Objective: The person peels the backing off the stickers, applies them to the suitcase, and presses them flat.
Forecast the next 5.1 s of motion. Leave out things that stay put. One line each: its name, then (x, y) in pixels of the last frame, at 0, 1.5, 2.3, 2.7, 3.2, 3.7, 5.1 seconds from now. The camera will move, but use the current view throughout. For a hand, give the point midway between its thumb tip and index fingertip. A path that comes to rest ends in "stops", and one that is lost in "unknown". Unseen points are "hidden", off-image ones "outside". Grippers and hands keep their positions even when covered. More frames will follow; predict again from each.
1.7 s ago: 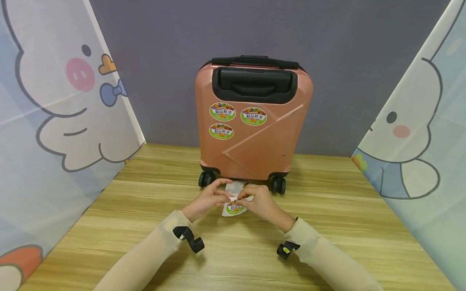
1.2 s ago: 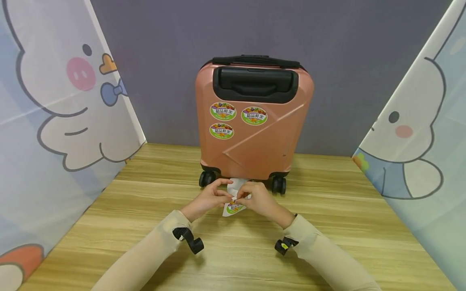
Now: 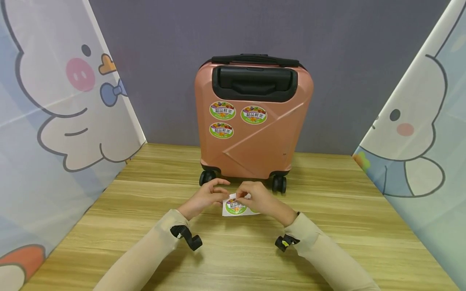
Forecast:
oval fruit sticker: (236, 206) (239, 204) (245, 199) (245, 196) (246, 192) (245, 190) (244, 182)
oval fruit sticker: hidden (258, 204) (253, 208) (250, 208) stops
left hand: (227, 192) (223, 192) (220, 196) (218, 199) (219, 191) (231, 191) (233, 185)
right hand: (236, 204) (241, 201) (246, 195) (247, 191) (249, 187) (249, 185) (253, 174)

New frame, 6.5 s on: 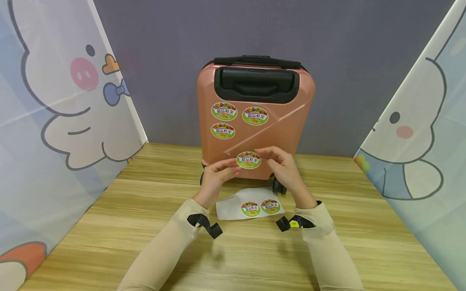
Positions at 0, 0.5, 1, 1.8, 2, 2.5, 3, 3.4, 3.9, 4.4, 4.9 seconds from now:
oval fruit sticker: (248, 160) (250, 151) (251, 144) (251, 137) stops
left hand: (235, 165) (236, 158) (238, 152) (241, 149) (241, 149) (241, 150) (238, 145) (240, 146) (252, 135) (241, 138) (236, 157)
right hand: (263, 156) (263, 150) (266, 144) (268, 140) (267, 140) (265, 143) (262, 142) (264, 142) (265, 142) (264, 140) (260, 154)

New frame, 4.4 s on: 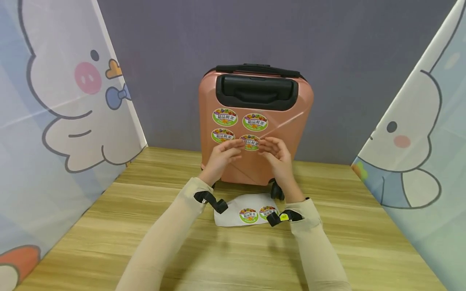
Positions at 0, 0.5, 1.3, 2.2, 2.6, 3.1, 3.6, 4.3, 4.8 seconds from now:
white sticker backing sheet: (247, 210) (247, 210) (248, 210) (245, 210) (246, 204) (249, 201) (247, 204) (241, 212) (250, 220)
oval fruit sticker: (249, 215) (249, 215) (249, 215) (246, 215) (247, 209) (250, 205) (248, 210) (241, 215) (243, 215)
left hand: (241, 143) (236, 162) (236, 203) (240, 211) (240, 203) (242, 198) (239, 203) (233, 205) (239, 196)
right hand: (264, 145) (259, 159) (256, 201) (255, 210) (250, 207) (249, 211) (247, 217) (244, 215) (240, 213)

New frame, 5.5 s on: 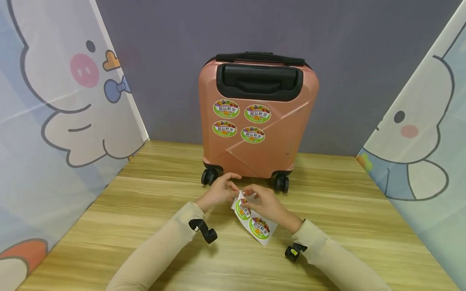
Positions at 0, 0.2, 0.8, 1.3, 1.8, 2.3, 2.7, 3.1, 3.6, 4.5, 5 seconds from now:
white sticker backing sheet: (255, 217) (254, 217) (256, 215) (258, 210) (261, 200) (257, 196) (260, 200) (261, 199) (261, 202) (256, 206) (255, 209)
oval fruit sticker: (242, 209) (242, 209) (244, 206) (247, 202) (249, 198) (249, 197) (250, 199) (254, 200) (254, 199) (256, 195) (256, 194)
left hand: (240, 188) (240, 187) (243, 185) (242, 184) (240, 182) (240, 181) (243, 183) (241, 183) (238, 186) (233, 191) (231, 196)
right hand: (242, 202) (242, 201) (244, 199) (245, 198) (246, 197) (246, 195) (248, 198) (253, 197) (255, 195) (257, 191) (257, 187)

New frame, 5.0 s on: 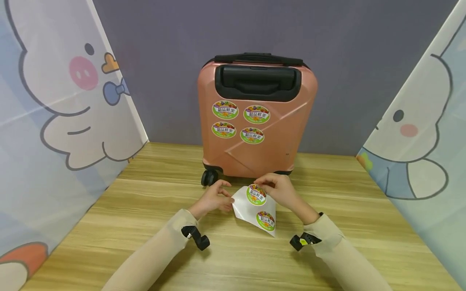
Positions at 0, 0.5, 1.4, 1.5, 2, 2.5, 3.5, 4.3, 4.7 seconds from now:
oval fruit sticker: (256, 195) (259, 191) (256, 187) (257, 187) (261, 181) (266, 171) (275, 158) (279, 145) (279, 142)
left hand: (231, 197) (231, 197) (245, 188) (245, 187) (249, 181) (256, 171) (264, 159) (268, 152) (269, 148)
right hand: (257, 188) (260, 181) (261, 178) (262, 177) (267, 172) (275, 160) (289, 148) (292, 142) (293, 138)

